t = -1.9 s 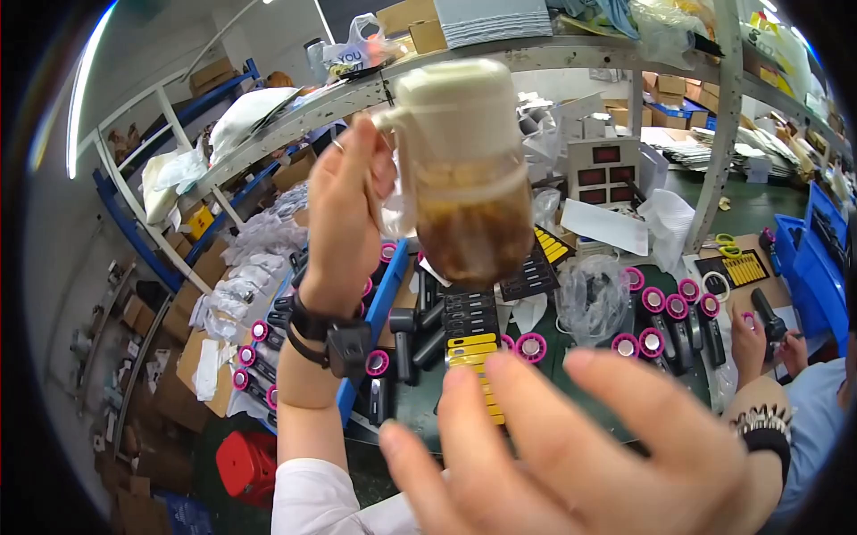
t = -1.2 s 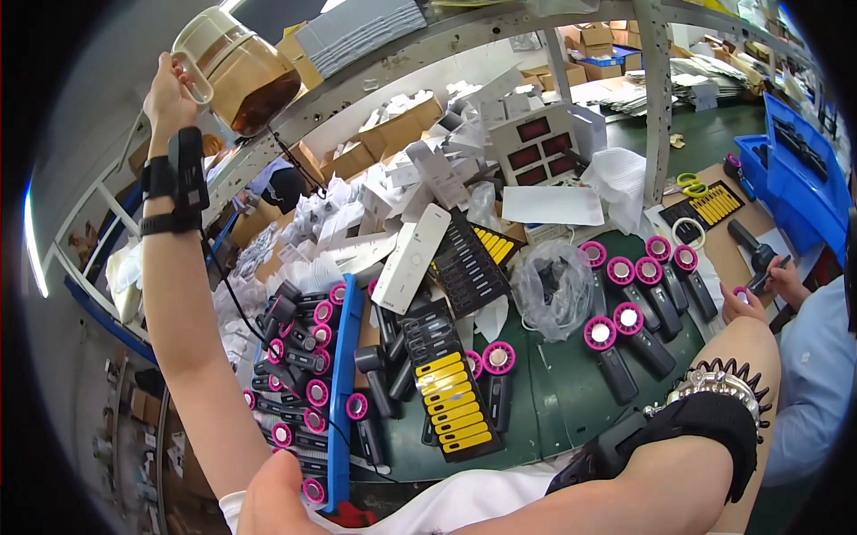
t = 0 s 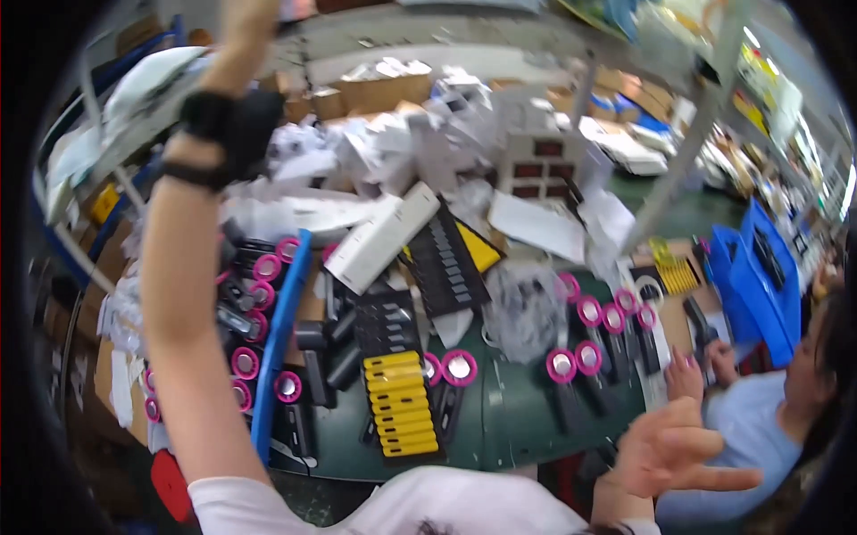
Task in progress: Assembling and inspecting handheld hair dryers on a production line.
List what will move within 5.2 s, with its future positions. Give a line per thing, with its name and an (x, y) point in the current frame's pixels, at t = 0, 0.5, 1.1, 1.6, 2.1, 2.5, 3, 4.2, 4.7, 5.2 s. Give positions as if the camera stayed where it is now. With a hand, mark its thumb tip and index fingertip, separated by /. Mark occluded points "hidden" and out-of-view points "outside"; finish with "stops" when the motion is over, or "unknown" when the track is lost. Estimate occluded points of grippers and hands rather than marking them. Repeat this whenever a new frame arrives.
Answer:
gray hair dryer with pink ring: (595, 376) (595, 376) (595, 376) (586, 360) (589, 356) (559, 377) (541, 369) (528, 377) stops
gray hair dryer with pink ring: (566, 384) (566, 384) (566, 384) (563, 361) (565, 361) (530, 384) (510, 380) (495, 388) stops
small dark button cap: hidden hidden hidden hidden hidden hidden hidden hidden (532, 286) (481, 381)
left hand: outside (312, 322)/(314, 273) (379, 465)/(375, 427) (445, 436)/(455, 389) (413, 380)/(362, 356) (394, 398)/(393, 360) (408, 400)/(410, 365) (405, 403)/(414, 385) (402, 383)/(409, 365) (468, 400)/(479, 387)
right hand: (666, 477)/(708, 452) (586, 428)/(603, 399) (566, 417)/(583, 401) (554, 401)/(572, 387) (560, 395)/(577, 379) (535, 422)/(551, 403) (508, 414)/(528, 394) (525, 298)/(522, 293) (542, 299)/(535, 288) (489, 377)/(485, 355)

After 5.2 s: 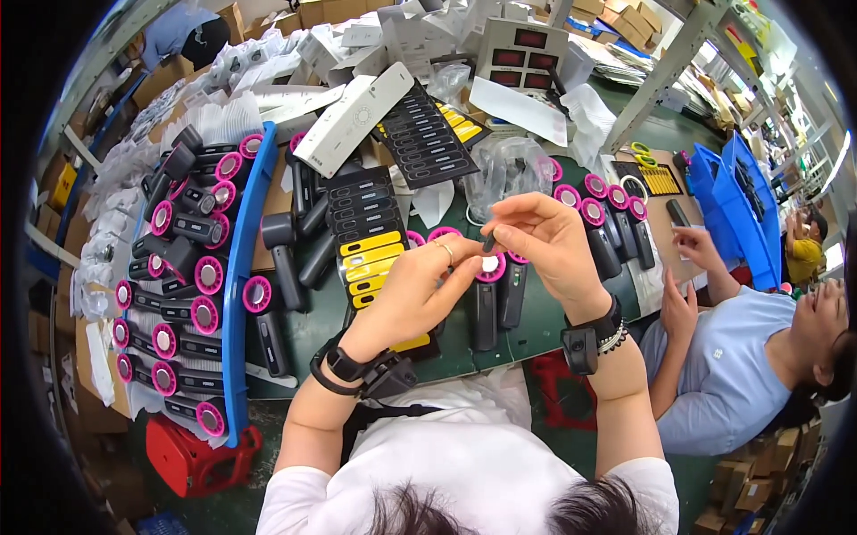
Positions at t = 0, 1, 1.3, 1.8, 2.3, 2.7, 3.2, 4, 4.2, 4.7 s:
gray hair dryer with pink ring: (513, 284) (513, 284) (513, 284) (513, 284) (513, 284) (513, 284) (513, 284) (513, 284) (520, 271) (541, 280)
small dark button cap: (489, 242) (549, 280) (535, 276) (525, 264) (521, 262) hidden hidden hidden hidden hidden
left hand: (475, 269)/(486, 254) (512, 327)/(506, 319) (517, 343)/(529, 320) (508, 328)/(523, 298) (507, 327)/(522, 298) (507, 326)/(521, 298) (509, 324)/(521, 297) (507, 326)/(522, 298) (506, 325)/(521, 297) (511, 317)/(525, 291)
right hand: (500, 232)/(492, 208) (550, 286)/(546, 278) (543, 279)/(540, 275) (530, 266)/(529, 262) (528, 270)/(528, 260) (530, 276)/(528, 261) (532, 275)/(528, 260) (521, 269)/(545, 247) (521, 270)/(544, 248) (540, 269)/(559, 249)

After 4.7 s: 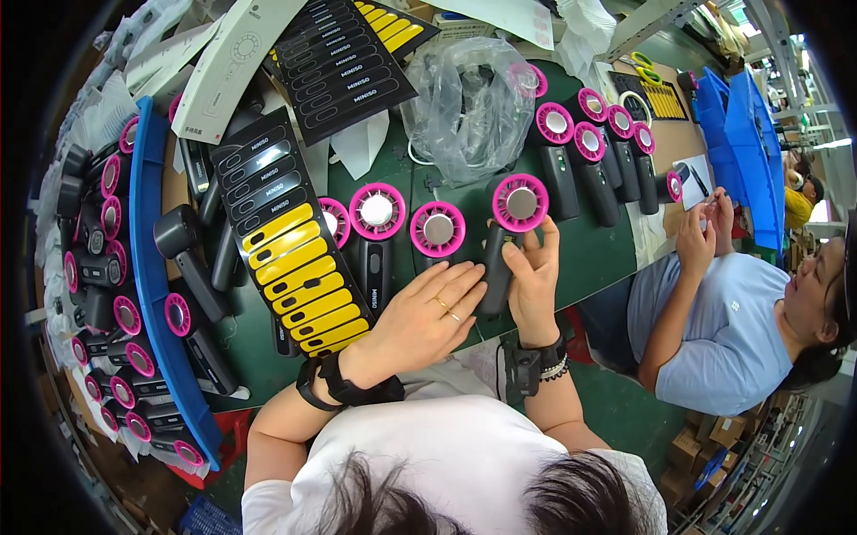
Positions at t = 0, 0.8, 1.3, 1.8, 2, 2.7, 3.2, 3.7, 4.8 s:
gray hair dryer with pink ring: (509, 235) (474, 208) (468, 208) (476, 210) (472, 210) (471, 210) (468, 218) (455, 215) (460, 222)
left hand: (466, 320)/(483, 287) (475, 287)/(436, 214) (471, 294)/(427, 219) (477, 294)/(432, 216) (469, 300)/(429, 224) (450, 295)/(424, 235) (456, 302)/(425, 236) (441, 290)/(418, 226) (450, 274)/(452, 229)
right hand: (505, 245)/(533, 209) (483, 254)/(509, 178) (473, 266)/(505, 176) (488, 253)/(470, 185) (477, 259)/(423, 203) (472, 260)/(412, 220) (454, 279)/(413, 219) (447, 268)/(403, 209) (468, 262)/(425, 217)

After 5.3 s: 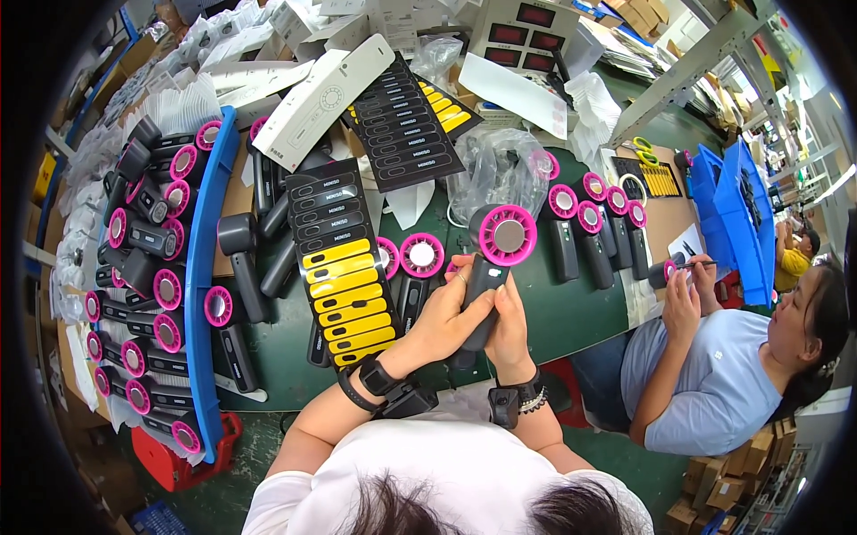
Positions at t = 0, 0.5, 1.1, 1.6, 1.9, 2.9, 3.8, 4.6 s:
gray hair dryer with pink ring: (493, 266) (484, 269) (490, 252) (476, 260) (488, 262) (499, 269) (504, 296) (496, 334)
black and yellow sticker sheet: (339, 263) (339, 263) (339, 263) (339, 263) (339, 263) (339, 263) (341, 283) (304, 306)
left hand: (489, 295)/(489, 265) (477, 297)/(477, 264) (490, 283)/(487, 247) (478, 289)/(476, 255) (483, 294)/(480, 259) (488, 314)/(483, 278) (305, 269)/(295, 274) (285, 323)/(284, 316)
right hand: (504, 284)/(475, 253) (492, 286)/(465, 256) (507, 267)/(485, 240) (482, 276)/(462, 247) (494, 279)/(470, 249) (514, 274)/(478, 263) (514, 314)/(522, 290) (310, 316)/(284, 289)

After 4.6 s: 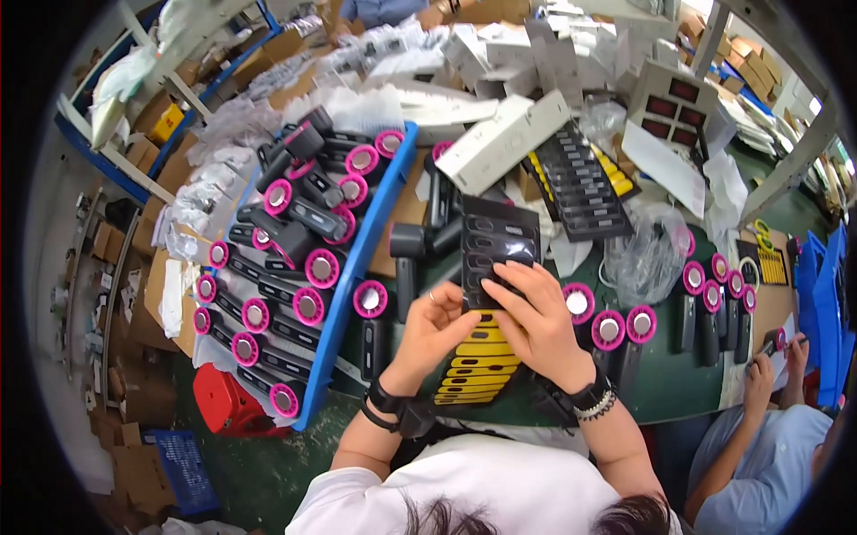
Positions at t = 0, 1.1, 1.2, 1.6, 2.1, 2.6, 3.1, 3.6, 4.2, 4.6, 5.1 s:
gray hair dryer with pink ring: (605, 344) (605, 344) (605, 344) (605, 344) (605, 344) (605, 344) (624, 320) (612, 295) (599, 293) stops
black and yellow sticker sheet: (493, 305) (505, 349) (505, 354) (535, 352) (487, 266) stops
black MINISO label sticker: hidden hidden hidden (571, 330) (673, 341) (643, 358) (656, 353) (648, 348) (619, 340) (615, 345) (626, 330)
left hand: (476, 314)/(476, 307) (494, 331)/(496, 335) (498, 338)/(500, 343) (519, 351)/(518, 354) (531, 263)/(520, 237) (622, 348)/(600, 324) (622, 344)/(604, 314) (622, 318)/(619, 296) (613, 329)/(609, 294) (612, 323)/(611, 291) (604, 312)/(606, 280)
right hand: (502, 313)/(491, 285) (504, 334)/(503, 329) (508, 337)/(506, 333) (568, 327)/(561, 322) (680, 339)/(675, 328) (641, 371)/(642, 350) (654, 367)/(654, 348) (644, 361)/(647, 342) (610, 352)/(625, 329) (604, 349)/(615, 330) (617, 358)/(627, 340)

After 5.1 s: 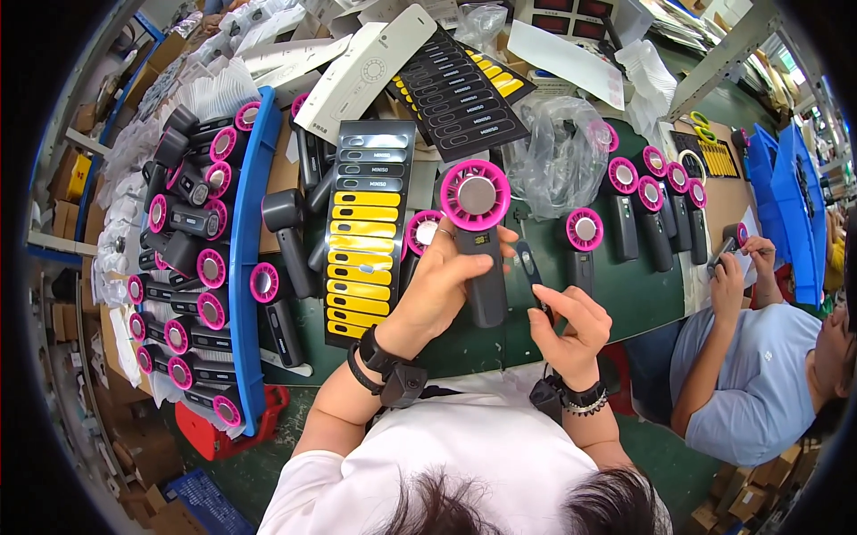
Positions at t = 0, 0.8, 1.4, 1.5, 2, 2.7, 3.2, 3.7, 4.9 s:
gray hair dryer with pink ring: (478, 233) (482, 234) (481, 233) (481, 232) (478, 230) (472, 230) (462, 227) (456, 223) (460, 241)
black MINISO label sticker: (533, 274) (510, 270) (494, 268) (494, 267) (492, 267) (486, 268) (479, 273) (472, 274) (469, 290)
left hand: (492, 260)/(491, 217) (468, 260)/(499, 223) (477, 265)/(497, 218) (479, 261)/(497, 216) (484, 241)/(493, 210) (485, 231)/(490, 208) (471, 222)/(484, 219) (465, 224)/(476, 212) (473, 285)/(477, 222)

